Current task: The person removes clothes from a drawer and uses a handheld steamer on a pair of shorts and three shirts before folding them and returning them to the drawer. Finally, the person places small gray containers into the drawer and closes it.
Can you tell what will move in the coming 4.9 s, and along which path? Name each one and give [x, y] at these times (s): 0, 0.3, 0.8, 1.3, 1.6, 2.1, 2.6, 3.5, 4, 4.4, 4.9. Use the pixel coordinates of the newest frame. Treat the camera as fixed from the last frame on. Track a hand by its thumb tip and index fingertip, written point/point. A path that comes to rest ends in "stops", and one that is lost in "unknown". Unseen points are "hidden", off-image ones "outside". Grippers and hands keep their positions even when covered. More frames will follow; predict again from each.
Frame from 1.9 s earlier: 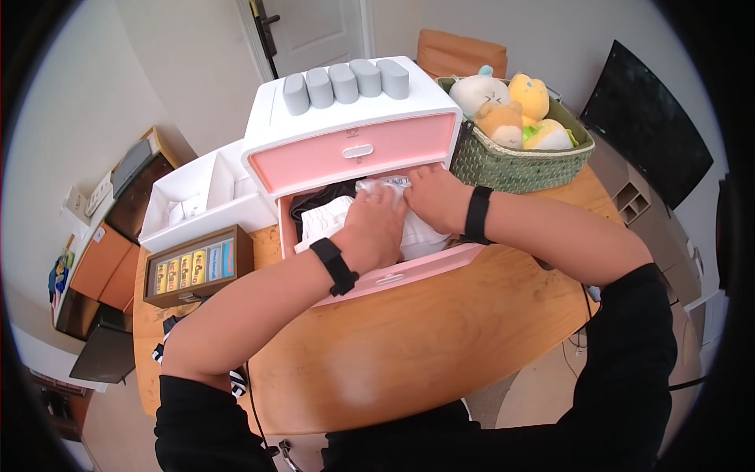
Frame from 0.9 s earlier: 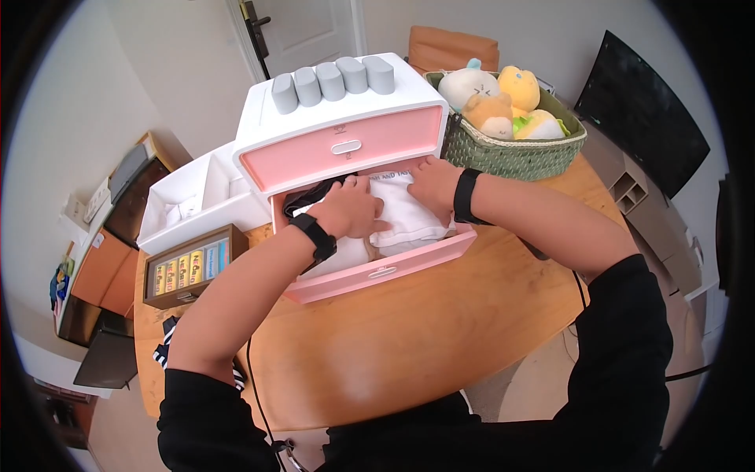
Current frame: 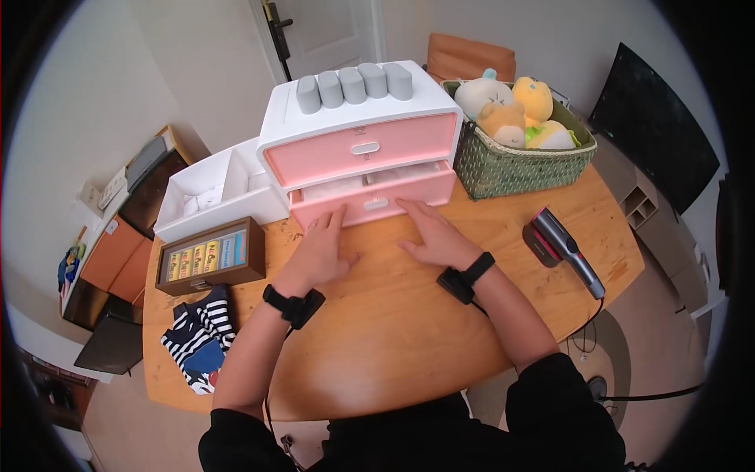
navy and white striped shirt: [198, 342] [198, 342] [198, 342] [184, 365] [179, 377] [164, 387] [185, 427] [386, 415] [354, 176] [374, 325] [382, 326]
left hand: [358, 256]/[341, 206] [354, 280]/[342, 248] [193, 359]/[170, 353] [192, 374]/[170, 369] [214, 398]/[194, 375] [188, 389]/[174, 371] [213, 448]/[200, 428] [104, 387]/[119, 379] [200, 166]/[188, 160] [328, 404]/[326, 395] [280, 293]/[281, 271]
right hand: [402, 242]/[400, 202] [404, 235]/[403, 220] [439, 204]/[432, 203] [325, 318]/[326, 316] [224, 353]/[228, 335] [218, 367]/[224, 357] [246, 364]/[225, 353] [647, 287]/[600, 276] [475, 79]/[471, 89] [466, 374]/[466, 367] [479, 249]/[486, 233]

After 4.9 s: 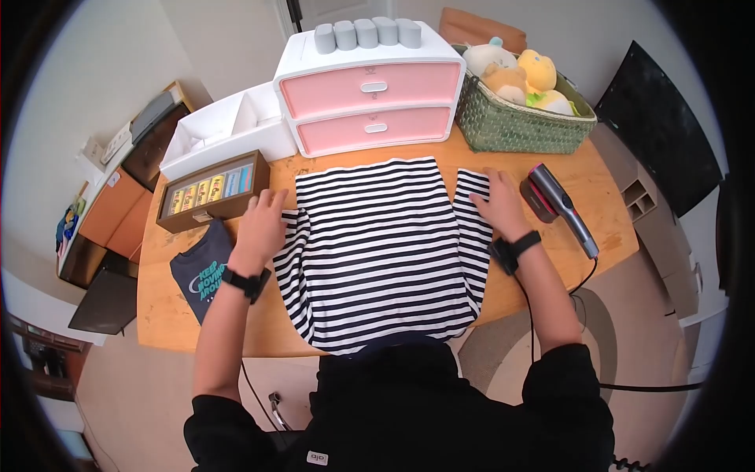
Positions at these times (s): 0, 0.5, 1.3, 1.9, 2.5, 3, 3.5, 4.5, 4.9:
navy and white striped shirt: [380, 254] [379, 244] [379, 242] [377, 234] [374, 244] [375, 241] [375, 242] [377, 250] [377, 257]
left hand: [282, 219]/[285, 198] [228, 219]/[225, 211] [199, 234]/[202, 233] [224, 185]/[223, 184] [318, 243]/[315, 219] [380, 206]/[371, 201] [336, 219]/[328, 216] [299, 313]/[294, 319] [299, 327]/[296, 342]
right hand: [477, 192]/[485, 178] [514, 178]/[521, 179] [553, 183]/[559, 177] [510, 150]/[516, 140] [419, 209]/[427, 191] [407, 202]/[411, 197] [410, 217]/[414, 203] [470, 296]/[476, 298] [472, 311]/[483, 312]

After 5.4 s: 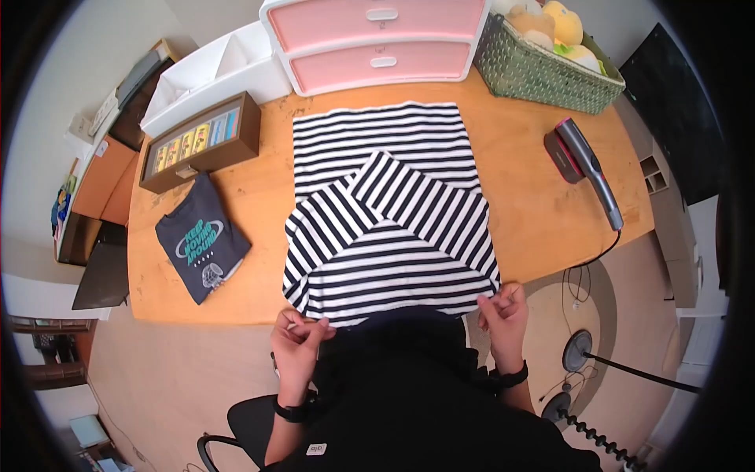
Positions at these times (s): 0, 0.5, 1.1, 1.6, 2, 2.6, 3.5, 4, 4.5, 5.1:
navy and white striped shirt: [387, 215] [390, 222] [391, 231] [389, 225] [387, 214] [389, 214] [385, 187] [384, 191] stops
left hand: [322, 319]/[303, 321] [345, 334]/[320, 328] [342, 337]/[345, 333] [338, 334]/[343, 324] [334, 332]/[339, 315] [307, 160]/[309, 132] [471, 258]/[462, 253] [484, 262]/[484, 263] [495, 264]/[493, 258] [483, 277]/[484, 254]
right hand: [480, 300]/[500, 297] [454, 331]/[455, 312] [461, 324]/[460, 318] [463, 326]/[459, 316] [480, 310]/[480, 304] [472, 151]/[482, 156] [447, 91]/[461, 103] [428, 85]/[440, 90] [436, 82]/[451, 82] [426, 68]/[417, 70]

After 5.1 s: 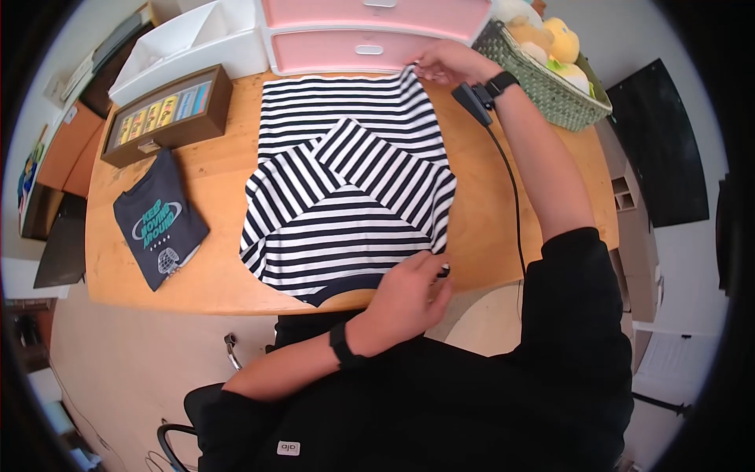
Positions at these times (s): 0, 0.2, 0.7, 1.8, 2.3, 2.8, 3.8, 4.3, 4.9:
navy and white striped shirt: [350, 186] [342, 187] [340, 188] [334, 183] [341, 169] [340, 187] [344, 191] [341, 190] [330, 184]
left hand: [447, 281]/[451, 259] [425, 277]/[423, 268] [414, 283]/[414, 269] [397, 293]/[399, 284] [378, 194]/[353, 195] [369, 137]/[356, 143] [362, 87]/[357, 90] [362, 86]/[356, 89] [267, 271]/[246, 275]
right hand: [413, 61]/[403, 62] [395, 66]/[384, 62] [363, 74]/[360, 72] [373, 76]/[377, 72] [404, 63]/[409, 64] [384, 83]/[388, 82] [391, 79]/[396, 83] [393, 81]/[397, 85] [384, 68]/[392, 67]

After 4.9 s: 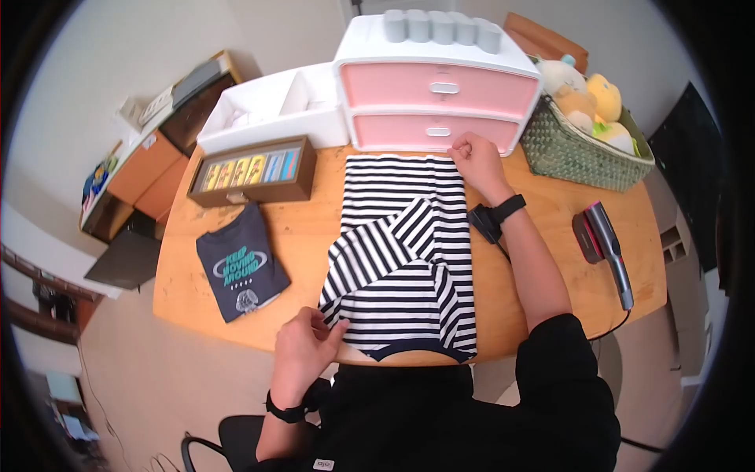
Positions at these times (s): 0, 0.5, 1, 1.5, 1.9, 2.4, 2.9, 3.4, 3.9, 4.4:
navy and white striped shirt: [403, 256] [393, 271] [391, 272] [398, 274] [407, 267] [414, 261] [412, 256] [406, 255] [421, 257] [419, 256]
left hand: [342, 324]/[321, 325] [338, 326]/[318, 335] [336, 325]/[322, 326] [351, 348]/[353, 337] [372, 355]/[377, 344] [379, 346]/[383, 337] [379, 351]/[383, 340] [359, 276]/[369, 262] [384, 258]/[398, 252] [379, 263]/[390, 255]
right hand: [451, 150]/[457, 148] [341, 271]/[327, 265] [350, 266]/[340, 262] [388, 271]/[378, 268] [410, 272]/[405, 267] [391, 167]/[403, 169] [382, 156]/[387, 156] [407, 270]/[425, 272] [393, 319]/[406, 320] [397, 305]/[402, 308]

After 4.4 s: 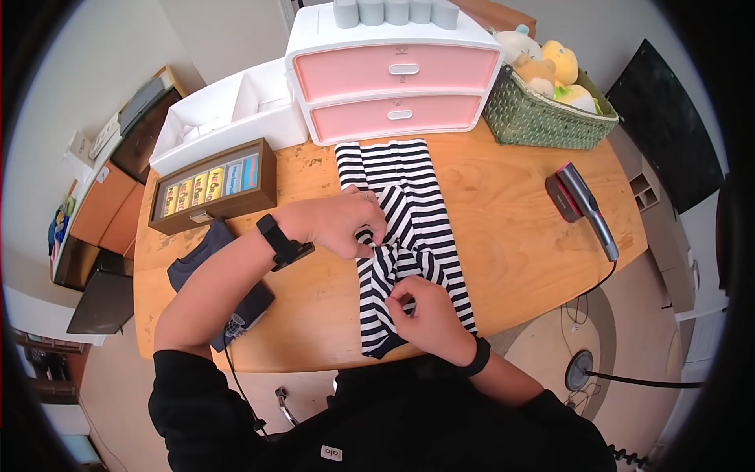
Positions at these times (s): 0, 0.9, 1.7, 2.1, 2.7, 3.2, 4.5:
left hand: [363, 259]/[372, 249] [360, 264]/[382, 251] [379, 263]/[390, 240] [379, 255]/[390, 220] [390, 384]/[388, 346] [381, 364]/[377, 341] [389, 356]/[387, 343]
right hand: [391, 299]/[396, 301] [380, 298]/[381, 289] [393, 319]/[409, 328] [399, 322]/[413, 323] [407, 278]/[385, 258] [365, 183]/[356, 162] [386, 136]/[392, 137]

